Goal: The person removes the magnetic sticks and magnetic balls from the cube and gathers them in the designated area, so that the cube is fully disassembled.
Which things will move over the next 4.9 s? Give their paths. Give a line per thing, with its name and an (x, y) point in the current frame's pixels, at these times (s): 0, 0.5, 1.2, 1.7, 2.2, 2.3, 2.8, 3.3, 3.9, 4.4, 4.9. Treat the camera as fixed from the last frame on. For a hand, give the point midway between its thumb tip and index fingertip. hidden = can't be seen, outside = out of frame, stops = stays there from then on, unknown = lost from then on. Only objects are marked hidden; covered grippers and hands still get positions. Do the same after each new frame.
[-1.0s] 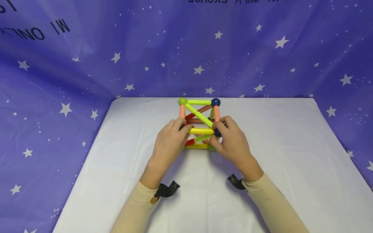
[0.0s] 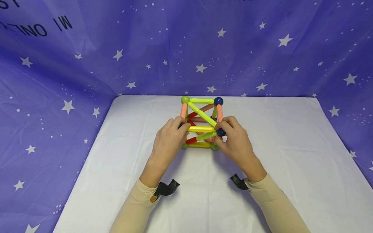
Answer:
dark blue magnetic ball: (221, 131) (222, 133) (225, 132) (233, 127) (238, 118) (238, 116) (235, 114) stops
right hand: (216, 133) (217, 134) (218, 134) (230, 126) (235, 117) (236, 115) (235, 112) (237, 112) (237, 114) (221, 109) (221, 109)

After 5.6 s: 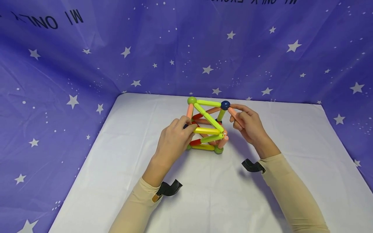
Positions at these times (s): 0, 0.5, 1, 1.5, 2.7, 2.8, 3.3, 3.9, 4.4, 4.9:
long pink magnetic stick: (235, 117) (245, 122) (247, 136) (242, 137) stops
long yellow magnetic stick: (207, 131) (207, 131) (207, 131) (207, 131) (202, 130) (202, 131) (199, 139) (219, 152) (257, 127) (249, 137)
right hand: (234, 110) (244, 114) (245, 128) (239, 131) (203, 133) (202, 133) (201, 141) (217, 152) (257, 128) (251, 135)

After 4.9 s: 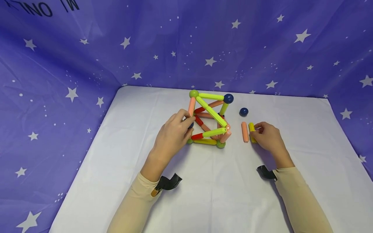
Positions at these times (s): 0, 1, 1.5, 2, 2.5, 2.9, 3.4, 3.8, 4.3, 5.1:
long lime green magnetic stick: (217, 117) (215, 117) (213, 111) (241, 111) (258, 132) (254, 133) stops
long lime green magnetic stick: (214, 133) (214, 133) (214, 133) (214, 133) (214, 133) (214, 133) (214, 133) (204, 134) (202, 128) (257, 127)
right hand: (254, 130) (214, 115) (212, 111) (241, 112) (259, 128) (255, 129) (224, 130) (210, 134) (209, 128) (258, 126)

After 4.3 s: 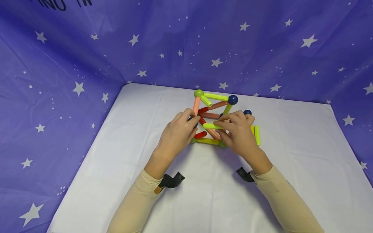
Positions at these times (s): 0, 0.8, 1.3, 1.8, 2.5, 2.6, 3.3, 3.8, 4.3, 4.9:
long lime green magnetic stick: (214, 126) (264, 128) (267, 132) (261, 135) stops
long pink magnetic stick: (230, 125) (230, 125) (230, 125) (230, 125) (228, 125) (229, 125) (232, 122) (266, 127) (266, 134) (266, 133)
right hand: (215, 128) (262, 128) (269, 135) (262, 134) (230, 119) (229, 120) (232, 118) (267, 123) (267, 131) (230, 132)

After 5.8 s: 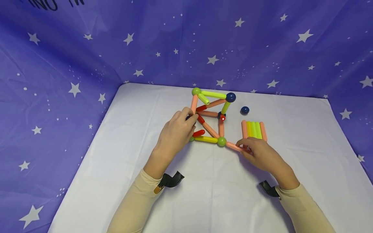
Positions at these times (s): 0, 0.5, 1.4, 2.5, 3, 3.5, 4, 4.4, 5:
long pink magnetic stick: (236, 148) (250, 139) (267, 131) stops
short red magnetic stick: (199, 133) (199, 133) (199, 133) (198, 141) (211, 154) (252, 155) (240, 155) stops
short red magnetic stick: (223, 117) (223, 117) (223, 117) (223, 117) (223, 117) (223, 117) (223, 117) (222, 117) (230, 130)
right hand: (239, 150) (253, 142) (270, 129) (197, 145) (212, 155) (252, 156) (235, 130) (225, 118) (231, 131)

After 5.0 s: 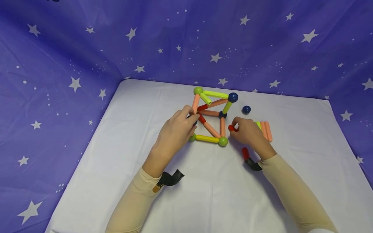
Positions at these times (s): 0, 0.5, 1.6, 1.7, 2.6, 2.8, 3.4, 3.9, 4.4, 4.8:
short red magnetic stick: (232, 129) (254, 146) (246, 156) stops
short lime green magnetic stick: (206, 98) (206, 98) (206, 98) (206, 98) (205, 114) (217, 119) (259, 150) (250, 153) stops
right hand: (232, 130) (253, 147) (245, 143) (238, 133) (208, 114) (220, 121) (261, 153) (253, 159) (247, 139) (237, 110)

